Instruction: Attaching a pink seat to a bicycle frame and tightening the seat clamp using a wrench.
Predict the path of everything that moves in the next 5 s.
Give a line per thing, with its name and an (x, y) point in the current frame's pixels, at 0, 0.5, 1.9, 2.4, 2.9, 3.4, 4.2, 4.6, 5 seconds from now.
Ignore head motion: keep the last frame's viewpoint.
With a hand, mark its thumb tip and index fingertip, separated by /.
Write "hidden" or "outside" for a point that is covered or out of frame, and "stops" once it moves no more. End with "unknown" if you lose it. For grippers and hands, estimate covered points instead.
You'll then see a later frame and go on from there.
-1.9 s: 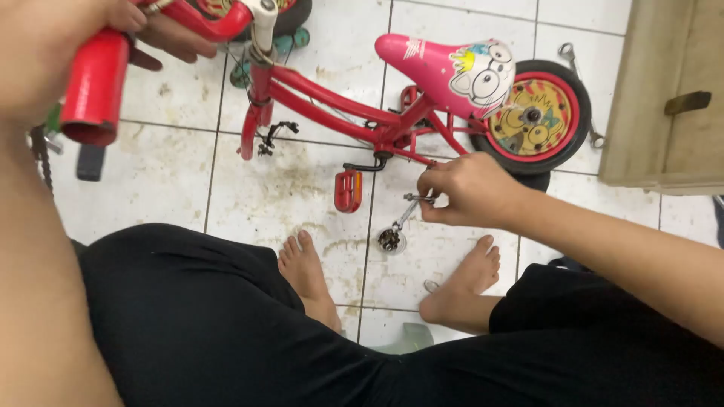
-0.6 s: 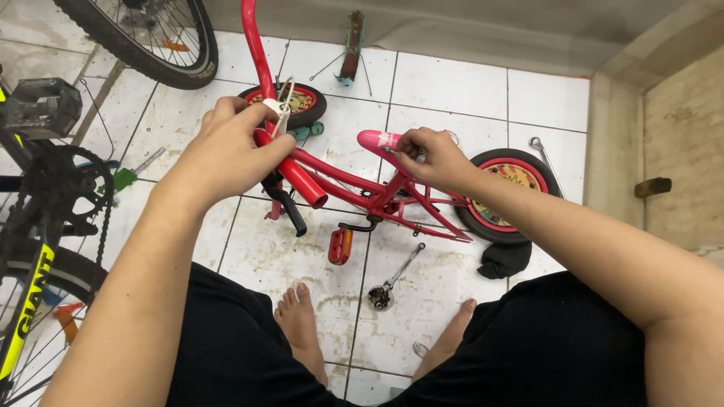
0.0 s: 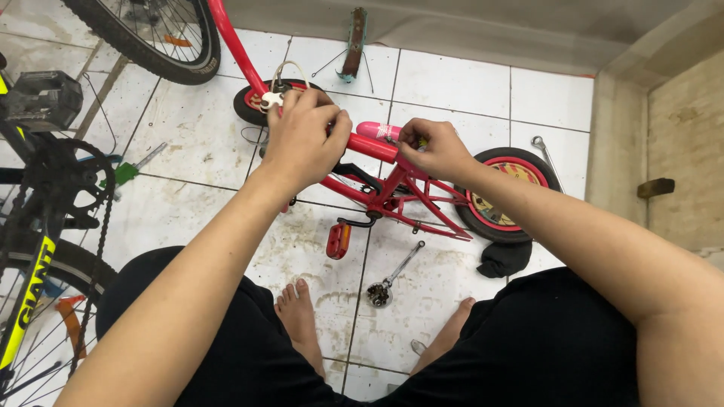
red child's bicycle frame with pink seat: (376, 194) (376, 189) (390, 181) stops
left hand: (344, 118)/(339, 132) (314, 178)/(299, 169) (392, 158)/(387, 150) (396, 156)/(392, 150) (398, 157)/(395, 154) (401, 156)/(400, 154) (391, 160)/(392, 162) stops
right hand: (401, 146)/(401, 142) (399, 151)/(400, 142) (401, 165)/(398, 156) stops

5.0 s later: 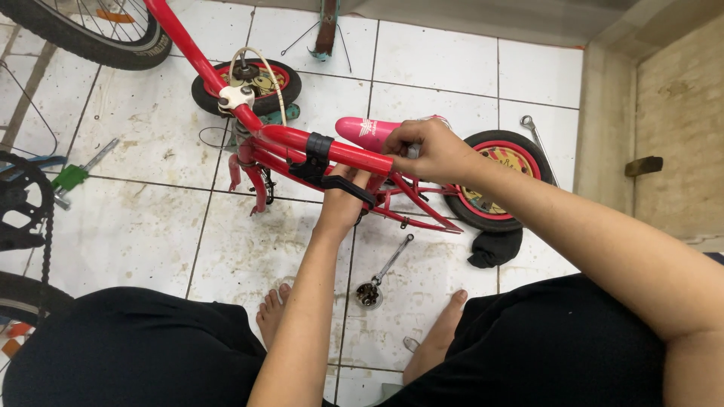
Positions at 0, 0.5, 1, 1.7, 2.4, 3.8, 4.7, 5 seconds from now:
left hand: (379, 159)/(380, 157) (381, 155)/(386, 156) (375, 160)/(381, 159) (376, 164)/(378, 162) (373, 162)/(375, 153) (368, 145)/(376, 140) (372, 150)/(377, 147) (372, 156)/(377, 154)
right hand: (386, 161)/(385, 153) (385, 163)/(385, 155) (386, 165)/(385, 156) (390, 162)/(387, 154) (387, 162)/(387, 154) (388, 155)/(389, 158) (388, 151)/(388, 161) (384, 138)/(390, 165)

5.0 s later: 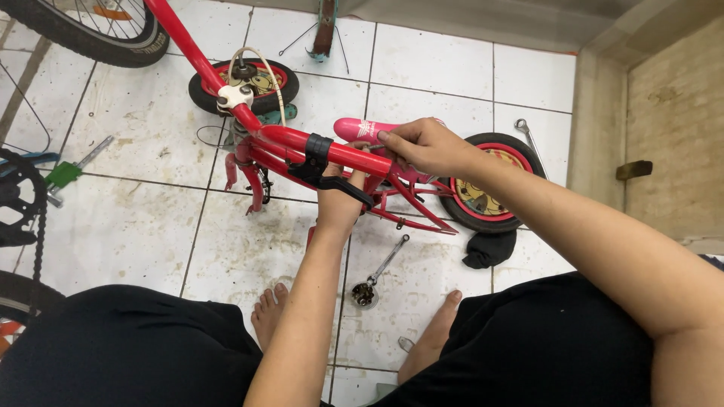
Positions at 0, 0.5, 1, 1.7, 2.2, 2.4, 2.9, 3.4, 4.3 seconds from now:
metal seat clamp bolt: (374, 146) (377, 150) (381, 156) stops
left hand: (370, 155)/(375, 153) (372, 152)/(377, 152) (376, 153)/(380, 159) (376, 158)/(384, 167) (375, 158)/(381, 165) (371, 152)/(382, 171) (376, 158)/(384, 168) (373, 148)/(386, 175) (370, 160)/(367, 154)
right hand: (383, 138)/(387, 164) (388, 149)/(395, 166) (389, 153)/(397, 170) (390, 154)/(399, 172) stops

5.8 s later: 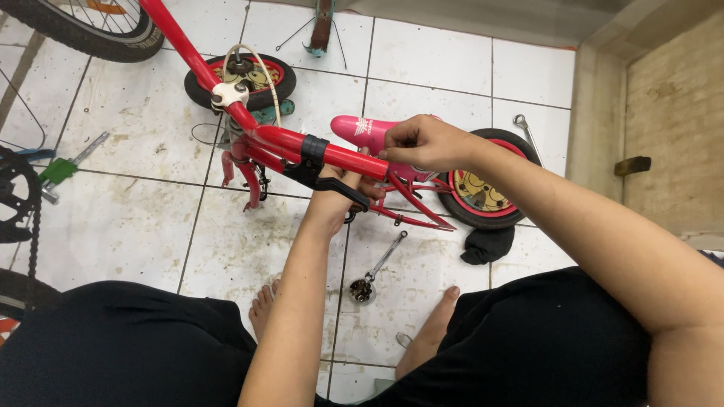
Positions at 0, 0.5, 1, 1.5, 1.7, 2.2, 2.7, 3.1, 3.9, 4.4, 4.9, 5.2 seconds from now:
red child's bicycle frame with pink seat: (378, 192) (378, 192) (378, 192) (378, 192) (378, 192) (378, 192) (359, 227) (360, 223) (361, 226) (365, 218) (371, 210) (372, 197)
metal seat clamp bolt: hidden hidden hidden hidden hidden hidden hidden (380, 177) (393, 148) (401, 137) (412, 125) (415, 115)
left hand: (370, 149)/(375, 163) (369, 161)/(371, 168) (395, 234)/(384, 242) (364, 264)/(357, 265) (370, 255)/(356, 255) (444, 288)/(434, 274) (379, 143)/(307, 171) (242, 207)/(218, 207) (150, 197)/(174, 132) (148, 200)/(164, 142) (169, 186)/(188, 147) (163, 155)/(181, 118)
right hand: (386, 154)/(395, 166) (385, 156)/(394, 168) (386, 156)/(409, 163) (390, 159)/(407, 165) (393, 157)/(408, 166) (388, 155)/(407, 164) (392, 161)/(410, 169) (391, 174)/(405, 186) (399, 152)/(401, 154) (406, 130)/(415, 146) (418, 116)/(416, 132) (422, 106)/(421, 118)

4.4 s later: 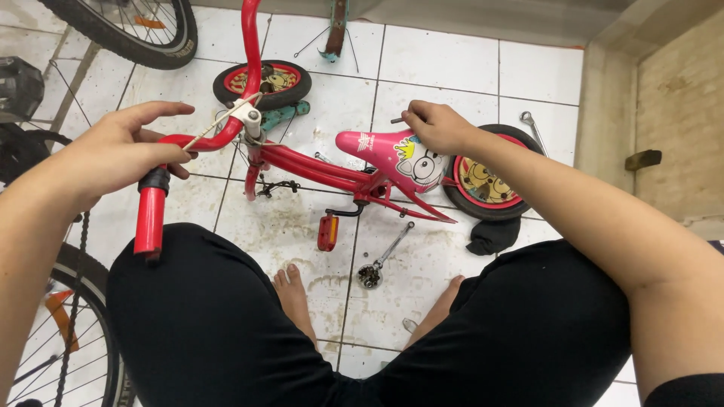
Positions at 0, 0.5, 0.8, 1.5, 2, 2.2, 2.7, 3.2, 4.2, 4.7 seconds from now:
red child's bicycle frame with pink seat: (362, 184) (370, 178) (372, 169) (365, 170) (374, 177) (379, 172) (377, 165) (377, 164) (377, 172) (378, 180)
metal seat clamp bolt: (399, 120) (408, 108) (412, 101) (401, 114) (404, 112) (404, 107) (421, 98) (439, 106) (408, 148) (415, 152)
left hand: (182, 156)/(196, 114) (198, 147)/(214, 119) (194, 124)/(209, 97) (258, 130)/(238, 60) (417, 157)/(387, 116) (399, 128)/(325, 118) (396, 121)/(397, 130) (395, 111)/(396, 124) (356, 65)/(381, 75) (333, 98)/(393, 116)
right hand: (403, 114)/(412, 129) (412, 99)/(413, 116) (417, 91)/(419, 105) (406, 105)/(407, 120) (406, 108)/(406, 121) (401, 103)/(399, 120) (426, 94)/(422, 111) (447, 101)/(443, 120) (415, 148)/(412, 167) (427, 151)/(418, 169)

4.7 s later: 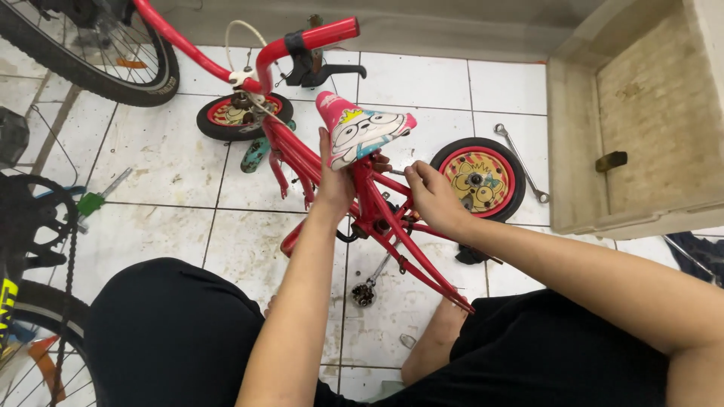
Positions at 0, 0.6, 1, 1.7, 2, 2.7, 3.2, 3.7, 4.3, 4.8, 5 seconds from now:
red child's bicycle frame with pink seat: (364, 201) (363, 208) (358, 208) (343, 202) (341, 202) (339, 204) (339, 204) (340, 204) (337, 204) (337, 202) (334, 198)
metal seat clamp bolt: (398, 172) (408, 164) (397, 151) (371, 135) (365, 136) (356, 131) (352, 134) (346, 139) (342, 139) (340, 135) (333, 131)
left hand: (316, 128)/(374, 140) (388, 158)/(384, 159) (377, 157)/(376, 157) (360, 159)/(359, 160) (357, 158)/(356, 157) (351, 154)/(350, 155) (351, 154)/(351, 154) (352, 156)/(352, 154) (350, 156)/(349, 154) (349, 152)/(349, 151) (344, 144)/(344, 144)
right hand: (409, 170)/(403, 188) (420, 162)/(412, 180) (408, 145)/(402, 162) (376, 135)/(370, 136) (370, 137)/(366, 132) (349, 131)/(363, 126) (350, 131)/(357, 130) (348, 138)/(349, 129) (351, 131)/(349, 134) (349, 126)/(347, 133) (352, 136)/(351, 144)

